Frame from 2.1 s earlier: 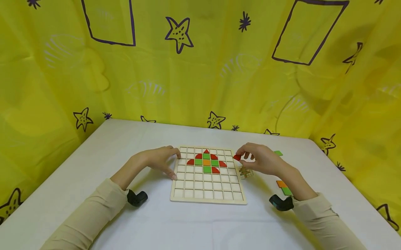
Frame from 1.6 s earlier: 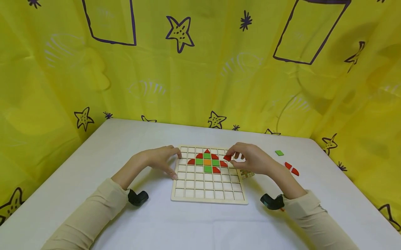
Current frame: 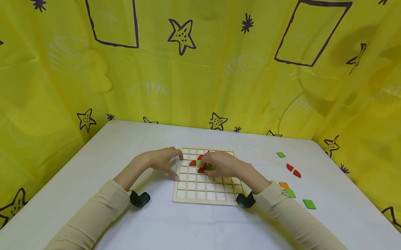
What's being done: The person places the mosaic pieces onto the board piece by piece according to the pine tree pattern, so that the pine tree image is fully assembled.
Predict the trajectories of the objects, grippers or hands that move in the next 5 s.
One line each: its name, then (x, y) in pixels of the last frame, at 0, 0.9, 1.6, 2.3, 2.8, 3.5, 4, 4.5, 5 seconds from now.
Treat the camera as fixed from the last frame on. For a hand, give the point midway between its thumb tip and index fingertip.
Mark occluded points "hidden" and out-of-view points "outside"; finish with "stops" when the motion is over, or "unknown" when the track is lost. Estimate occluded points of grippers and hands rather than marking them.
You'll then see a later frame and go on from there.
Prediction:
right hand: (206, 172) (220, 176) (241, 182) (267, 184) (277, 181) (285, 185) (284, 187) (281, 186) (280, 186)

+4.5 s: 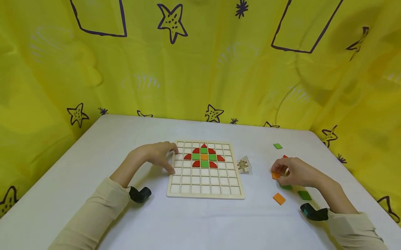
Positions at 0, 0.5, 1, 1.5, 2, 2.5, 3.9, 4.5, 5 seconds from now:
orange square mosaic piece: (276, 175) (274, 174) (267, 169) (252, 167) (233, 167) (219, 171) (205, 173) stops
right hand: (278, 179) (277, 179) (270, 173) (255, 170) (237, 170) (222, 174) (209, 176) (210, 176) (233, 169)

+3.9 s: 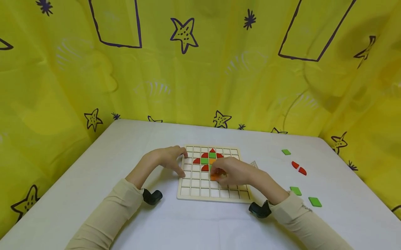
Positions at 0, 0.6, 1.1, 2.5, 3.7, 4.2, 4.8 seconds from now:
green square mosaic piece: (296, 191) (296, 191) (296, 191) (296, 191) (295, 190) (295, 189) (284, 181)
right hand: (217, 179) (218, 179) (241, 173) (286, 172) (299, 193) (298, 192) (288, 184)

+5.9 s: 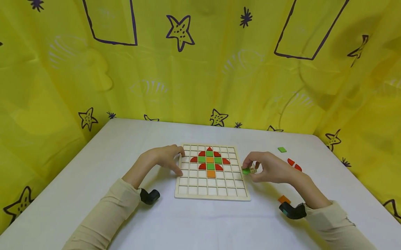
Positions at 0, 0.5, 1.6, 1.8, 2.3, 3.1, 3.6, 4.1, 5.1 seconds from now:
green square mosaic piece: (246, 172) (233, 172) (220, 175) stops
green square mosaic piece: (310, 199) (310, 199) (310, 199) (310, 199) (310, 199) (310, 199) (310, 199) (310, 198) (297, 188)
right hand: (251, 173) (237, 175) (227, 178) (234, 178) (250, 181) (281, 185) (301, 192) (313, 200) (301, 191)

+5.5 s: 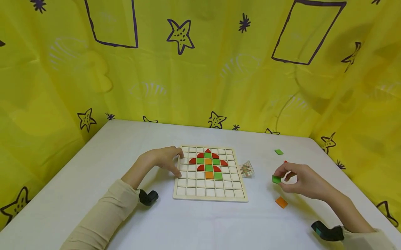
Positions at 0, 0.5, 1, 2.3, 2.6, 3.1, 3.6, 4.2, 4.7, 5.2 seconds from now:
green square mosaic piece: (276, 179) (255, 172) (239, 168) (206, 174) (203, 175) stops
right hand: (281, 183) (259, 175) (244, 171) (209, 177) (206, 177) (207, 178) (226, 180) (243, 184) (257, 187) (273, 181)

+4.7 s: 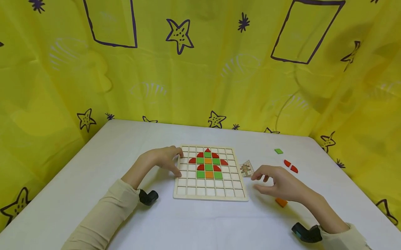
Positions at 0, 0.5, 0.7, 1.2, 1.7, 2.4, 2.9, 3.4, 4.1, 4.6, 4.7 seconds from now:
green square mosaic piece: (278, 151) (278, 151) (278, 151) (278, 151) (278, 151) (279, 151) (279, 152) (278, 154) (275, 158) (267, 160) (265, 160)
right hand: (257, 186) (273, 181) (277, 177) (280, 165) (275, 155) (280, 152) (279, 154) (278, 158) (275, 159) (267, 163) (266, 164)

